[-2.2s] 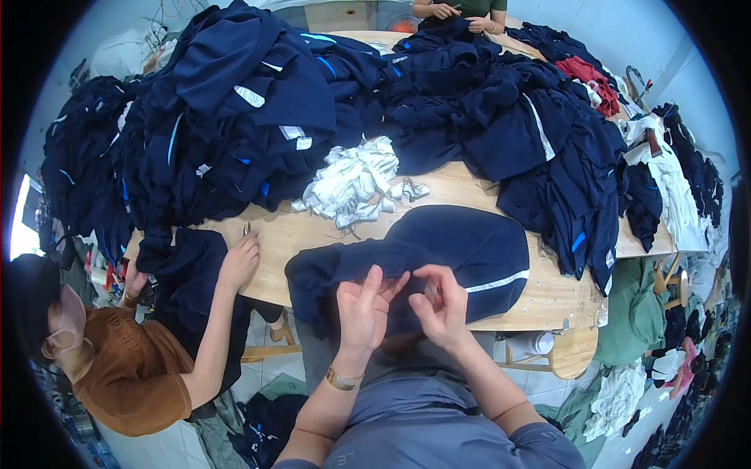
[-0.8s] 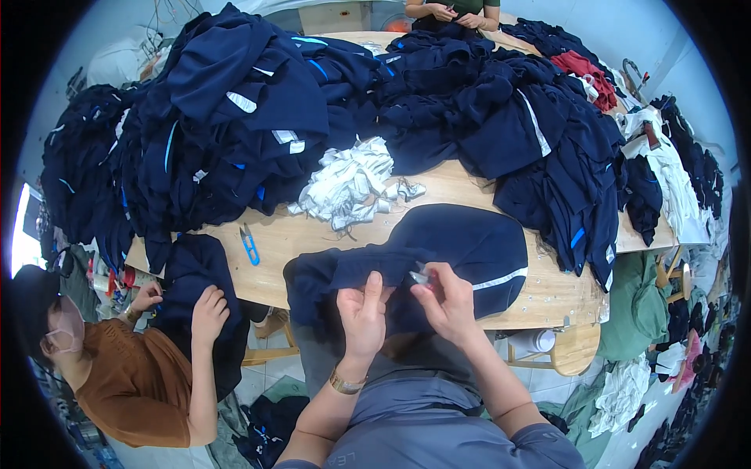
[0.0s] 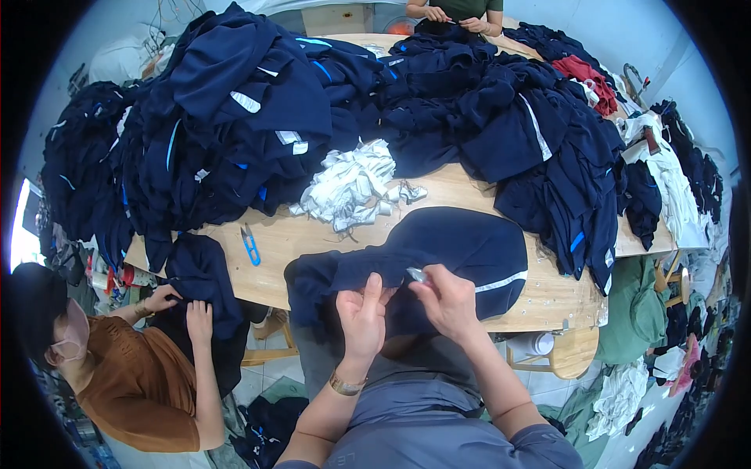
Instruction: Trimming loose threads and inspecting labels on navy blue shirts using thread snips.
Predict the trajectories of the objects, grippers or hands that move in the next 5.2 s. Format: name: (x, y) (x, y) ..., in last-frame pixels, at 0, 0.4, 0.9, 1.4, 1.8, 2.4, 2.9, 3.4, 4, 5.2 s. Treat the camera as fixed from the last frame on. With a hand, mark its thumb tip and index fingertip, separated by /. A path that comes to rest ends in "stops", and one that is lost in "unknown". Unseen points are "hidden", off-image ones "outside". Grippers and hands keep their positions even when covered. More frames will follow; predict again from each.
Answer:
navy shirt with white stripe: (413, 261) (412, 264) (410, 265) (412, 264) (409, 264) (409, 260) (409, 265) (408, 270) (404, 280) (404, 281)
red thread snips: (421, 278) (422, 286) (426, 284) (445, 249) (442, 250) (411, 276) (434, 279) (437, 246) (439, 250) (437, 279)
left hand: (374, 274)/(383, 270) (362, 271)/(380, 268) (380, 275)/(384, 268) (383, 269)/(380, 263) (378, 270)/(376, 261) (372, 269)/(371, 265) (362, 264)/(378, 260) (386, 296)/(368, 272) (356, 283)/(366, 272) (356, 274)/(371, 269)
right hand: (410, 287)/(424, 280) (397, 285)/(422, 272) (406, 274)/(419, 269) (407, 268)/(429, 261) (406, 263)/(427, 256) (401, 285)/(420, 281) (407, 280)/(428, 269) (423, 274)/(437, 260) (432, 279)/(442, 264) (430, 278)/(427, 274)

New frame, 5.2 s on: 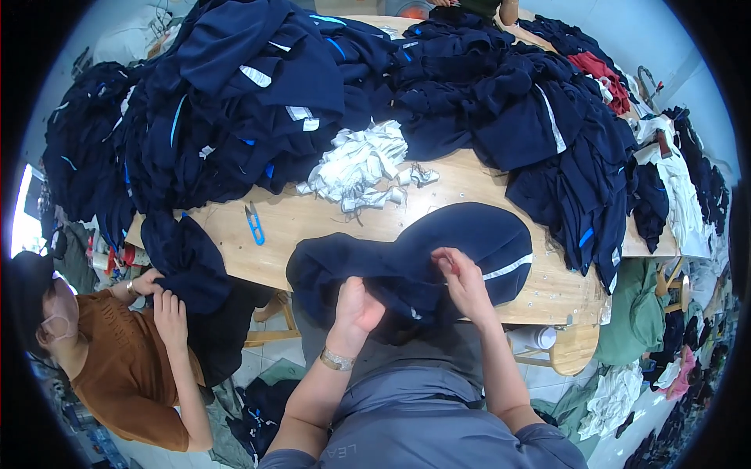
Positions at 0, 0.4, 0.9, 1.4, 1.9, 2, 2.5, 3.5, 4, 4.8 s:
red thread snips: (447, 265) (428, 261) (448, 229) (429, 225) (432, 257) (456, 242) (452, 234) (433, 261) (464, 294) (429, 283)
left hand: (364, 256)/(380, 251) (382, 284)/(379, 280) (342, 233)/(330, 261) (362, 255)/(370, 246) (374, 254)/(383, 259) (378, 250)/(392, 258) (390, 250)/(408, 258) (387, 259)/(403, 265) (367, 248)/(380, 249) (370, 244)/(388, 243)
right hand: (440, 264)/(437, 259) (421, 264)/(421, 258) (431, 237)/(422, 235) (421, 228)/(415, 229) (409, 251)/(416, 233) (430, 238)/(435, 226) (435, 238)/(443, 234) (414, 247)/(414, 238) (432, 307)/(429, 311) (399, 277)/(404, 275)

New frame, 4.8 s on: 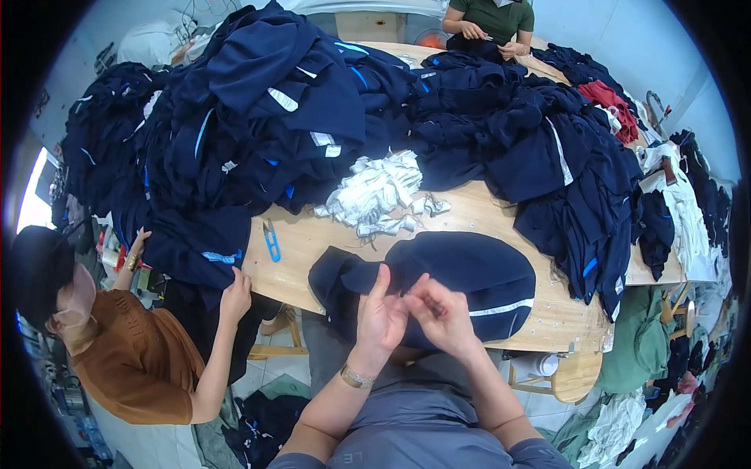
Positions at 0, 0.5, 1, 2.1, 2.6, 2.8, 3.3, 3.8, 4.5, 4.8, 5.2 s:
navy shirt with white stripe: (422, 279) (416, 284) (414, 286) (413, 288) stops
red thread snips: (437, 308) (444, 286) (429, 271) (420, 273) (439, 276) (426, 295) (432, 281) (420, 279) (422, 286) (437, 329) (427, 280)
left hand: (383, 269)/(399, 269) (372, 268)/(390, 258) (368, 270)/(382, 263) (372, 276)/(393, 269) (374, 279)/(388, 271) (371, 277)/(384, 272) (372, 273)/(379, 268) (377, 276)/(381, 270) (377, 278)/(379, 273) (367, 274)/(378, 270) (378, 279)/(385, 267)
right hand: (409, 301)/(413, 300) (428, 290)/(432, 279) (421, 281)/(434, 275) (412, 283)/(433, 270) (407, 281)/(426, 281) (397, 294)/(405, 297) (420, 298)/(433, 286) (418, 290)/(435, 277) (398, 286)/(416, 293) (406, 341)/(416, 343) (400, 277)/(398, 269)

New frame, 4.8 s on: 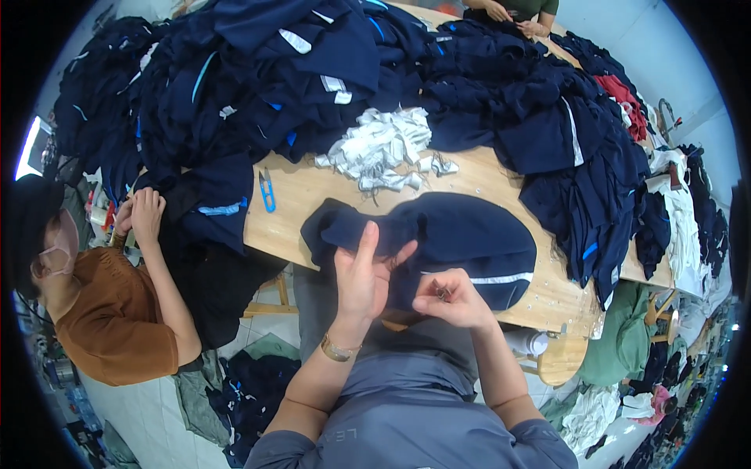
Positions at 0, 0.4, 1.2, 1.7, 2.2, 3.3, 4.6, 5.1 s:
red thread snips: (441, 291) (435, 238) (459, 228) (445, 244) (428, 256) (424, 242) (420, 285) (425, 245)
left hand: (371, 226)/(383, 222) (382, 232)/(390, 220) (388, 235)/(391, 230) (393, 237)/(394, 231) (392, 239)/(393, 230) (379, 230)/(385, 227) (386, 233)/(386, 230) (386, 235)/(384, 227)
right hand: (408, 302)/(418, 304) (405, 232)/(404, 223) (430, 237)/(423, 242) (422, 242)/(424, 238) (414, 244)/(420, 247) (413, 251)/(436, 245) (404, 275)/(411, 268) (414, 254)/(439, 252)

